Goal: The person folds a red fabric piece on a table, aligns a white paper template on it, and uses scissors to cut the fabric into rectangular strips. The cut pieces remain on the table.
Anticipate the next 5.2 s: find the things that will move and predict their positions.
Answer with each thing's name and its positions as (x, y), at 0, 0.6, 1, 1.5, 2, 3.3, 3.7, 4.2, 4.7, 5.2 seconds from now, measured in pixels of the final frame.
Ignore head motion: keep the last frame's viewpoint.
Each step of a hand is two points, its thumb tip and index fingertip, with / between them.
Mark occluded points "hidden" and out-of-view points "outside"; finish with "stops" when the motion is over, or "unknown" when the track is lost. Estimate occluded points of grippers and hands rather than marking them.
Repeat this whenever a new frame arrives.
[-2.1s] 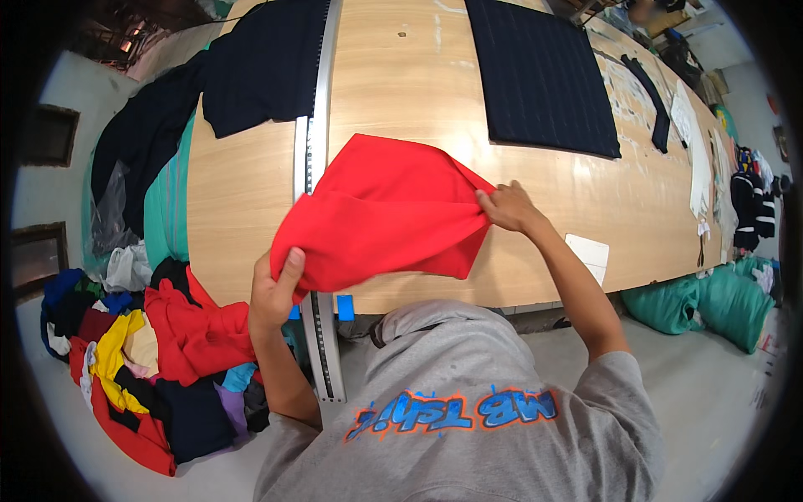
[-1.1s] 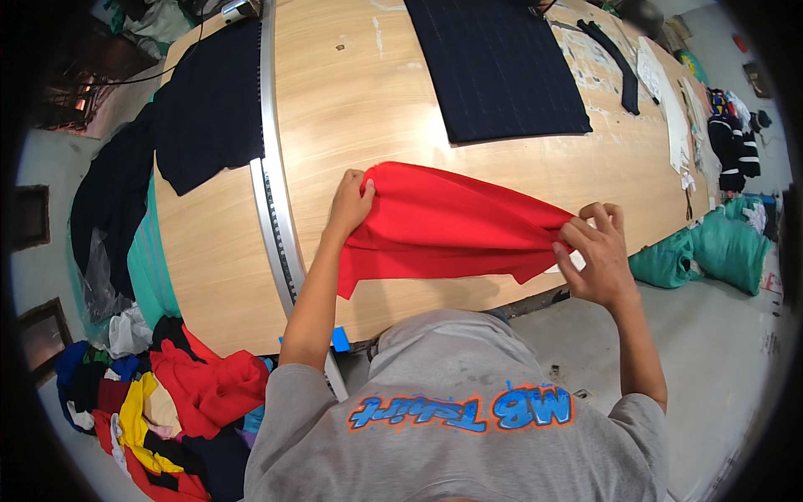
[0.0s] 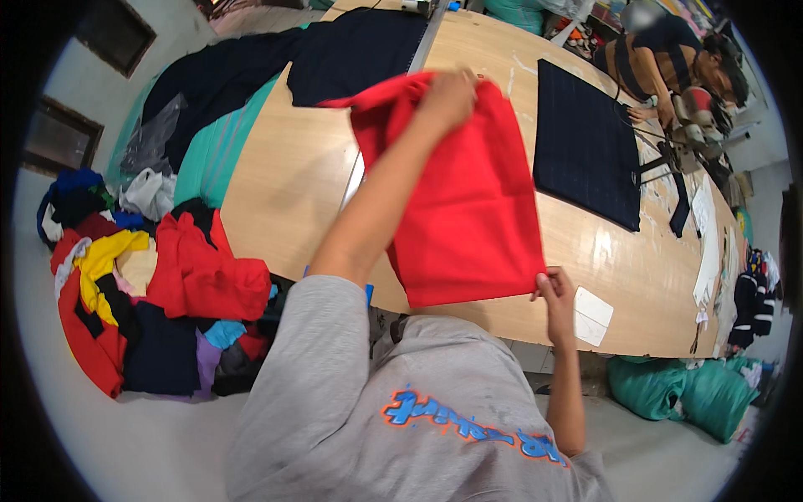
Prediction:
red fabric piece: (462, 195) (466, 230) (466, 228) (469, 235) (604, 234) (487, 201) (467, 224) (477, 242) (487, 244) (484, 249)
left hand: (471, 93)/(470, 86) (430, 296)/(418, 277) (431, 299)/(423, 291) (421, 295)/(414, 291) (530, 43)/outside (410, 244)/(413, 241) (403, 296)/(395, 284) (427, 288)/(419, 296) (474, 173)/(468, 160) (422, 193)/(414, 184)
right hand: (540, 274)/(538, 277) (509, 303)/(508, 304) (508, 308)/(508, 308) (512, 311)/(509, 318) (704, 234)/(691, 213) (529, 284)/(527, 281) (490, 316)/(496, 307) (545, 327)/(546, 323) (542, 324)/(547, 326) (569, 283)/(573, 281)

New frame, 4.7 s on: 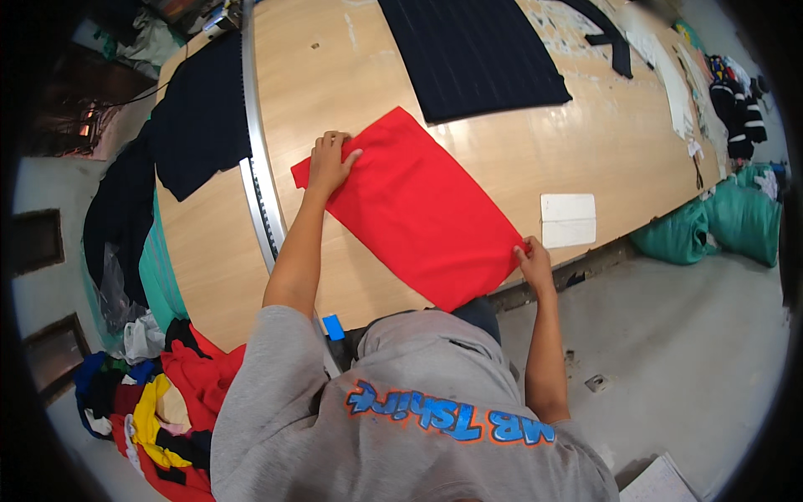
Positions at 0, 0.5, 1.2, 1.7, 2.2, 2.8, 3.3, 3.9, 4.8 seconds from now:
red fabric piece: (412, 207) (409, 217) (405, 215) (396, 216) (395, 218) (413, 213) (411, 214) (423, 217) (417, 277)
left hand: (355, 148)/(344, 139) (315, 210)/(307, 202) (310, 194)/(309, 185) (315, 182)/(306, 190) (332, 183)/(333, 181) (356, 203)/(356, 194) (354, 210)/(351, 198) (333, 206)/(332, 201) (79, 312)/(73, 292)
right hand: (517, 247)/(524, 244) (522, 191)/(525, 186) (394, 176)/(392, 166) (374, 194)/(370, 181) (362, 191)/(357, 185) (363, 194)/(365, 188) (360, 198)/(363, 193) (417, 203)/(422, 187) (588, 256)/(587, 246)

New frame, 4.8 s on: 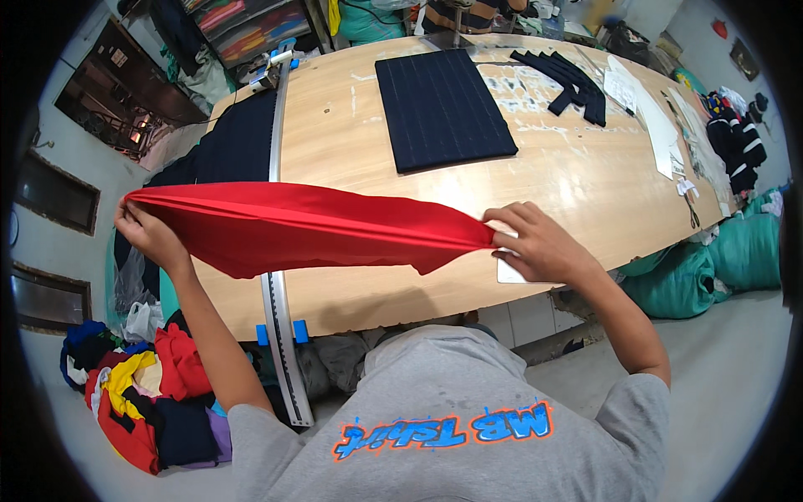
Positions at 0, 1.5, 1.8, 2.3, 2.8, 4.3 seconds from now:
red fabric piece: (314, 226) (301, 249) (314, 267) (316, 275) (347, 196) (327, 239)
left hand: (126, 205)/(126, 197) (113, 249)/(115, 239) (134, 280)/(133, 276) (176, 297)/(179, 291) (217, 249)/(219, 243) (297, 147)/(298, 147)
right hand: (498, 256)/(494, 246) (467, 243)/(472, 235) (472, 257)/(475, 248) (502, 218)/(504, 212) (608, 97)/(613, 87) (416, 291)/(419, 289)

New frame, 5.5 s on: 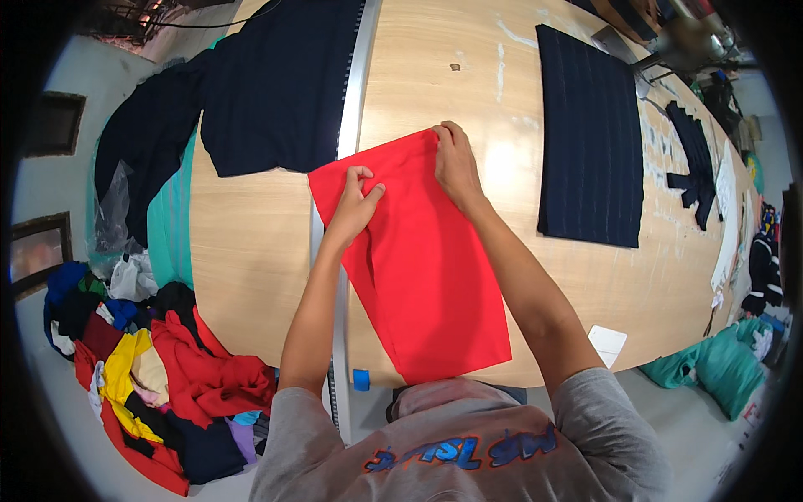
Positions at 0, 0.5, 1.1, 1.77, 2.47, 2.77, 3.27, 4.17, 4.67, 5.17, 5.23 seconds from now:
red fabric piece: (424, 257) (420, 249) (428, 241) (430, 237) (435, 249) stops
white paper template: (605, 345) (605, 345) (605, 345) (605, 345) (601, 336) (595, 321) (583, 342) (457, 242) (441, 155) (452, 163) (465, 190)
left hand: (379, 180)/(372, 174) (371, 167)/(368, 152) (395, 145)/(389, 129) (441, 310)/(423, 281) unknown
right hand: (445, 145)/(439, 128) (440, 155)/(441, 136) (460, 141)/(472, 116) (449, 147)/(453, 118) (594, 345)/(607, 338) (602, 337)/(619, 340) (595, 353)/(600, 337) (494, 238)/(511, 216) (483, 161)/(499, 142) (500, 173)/(509, 160) (513, 193)/(518, 182)

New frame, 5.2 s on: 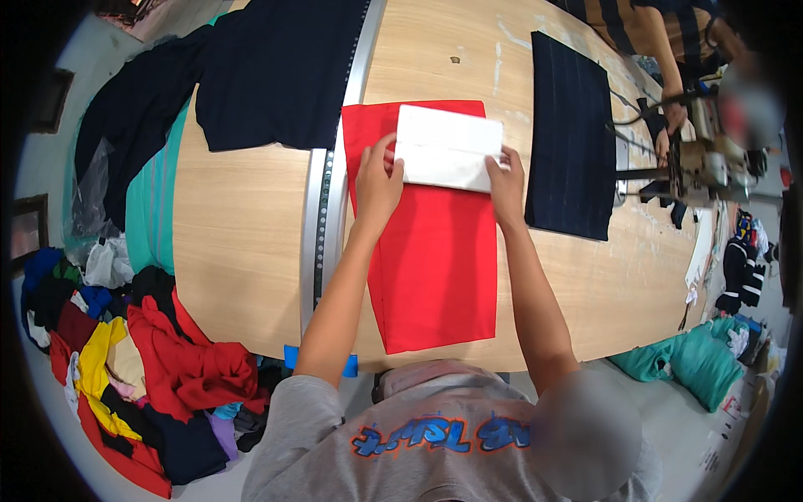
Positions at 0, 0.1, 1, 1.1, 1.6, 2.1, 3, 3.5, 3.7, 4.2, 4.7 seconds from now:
white paper template: (449, 148) (461, 174) (486, 304) (461, 306) (447, 304) (446, 303) (446, 301) (453, 304) (456, 299) (449, 254) (447, 252)
left hand: (401, 164)/(397, 144) (408, 182)/(406, 163) (397, 343)/(393, 327) (396, 343)/(390, 329) (406, 345)/(402, 331) (408, 340)/(402, 330) (412, 340)/(402, 333) (408, 324)/(409, 315) (396, 311)/(407, 295) (403, 285)/(390, 269) (421, 278)/(413, 255)
right hand: (491, 161)/(499, 151) (503, 181)/(507, 171) (525, 304)/(524, 290) (499, 299)/(501, 286) (481, 295)/(493, 283) (478, 303)/(491, 283) (479, 306)/(492, 284) (496, 285)/(491, 276) (505, 278)/(495, 267) (498, 273)/(502, 257) (479, 281)/(474, 260)

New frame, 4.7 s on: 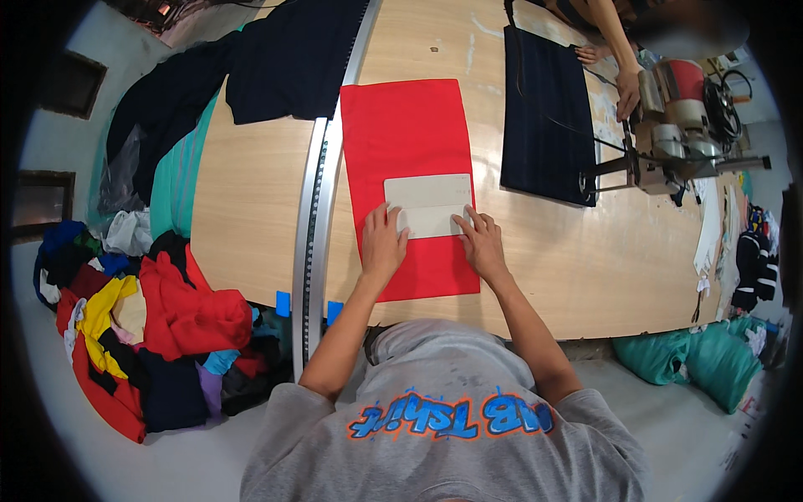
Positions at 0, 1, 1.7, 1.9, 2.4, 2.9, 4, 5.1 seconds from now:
white paper template: (429, 206) (430, 173) (423, 144) (422, 145) (424, 145) (433, 175) (430, 258) (428, 258)
left hand: (405, 230)/(397, 207) (378, 160)/(393, 165) (388, 148)/(382, 141) (390, 149)/(381, 137) (385, 158)/(378, 150) (389, 192)/(381, 180) (392, 290)/(388, 268) (388, 290)/(384, 276)
right hand: (463, 238)/(456, 215) (481, 168)/(477, 157) (464, 123)/(462, 117) (460, 121)/(459, 113) (466, 157)/(471, 144) (476, 185)/(481, 176) (471, 276)/(478, 261) (494, 293)/(495, 282)

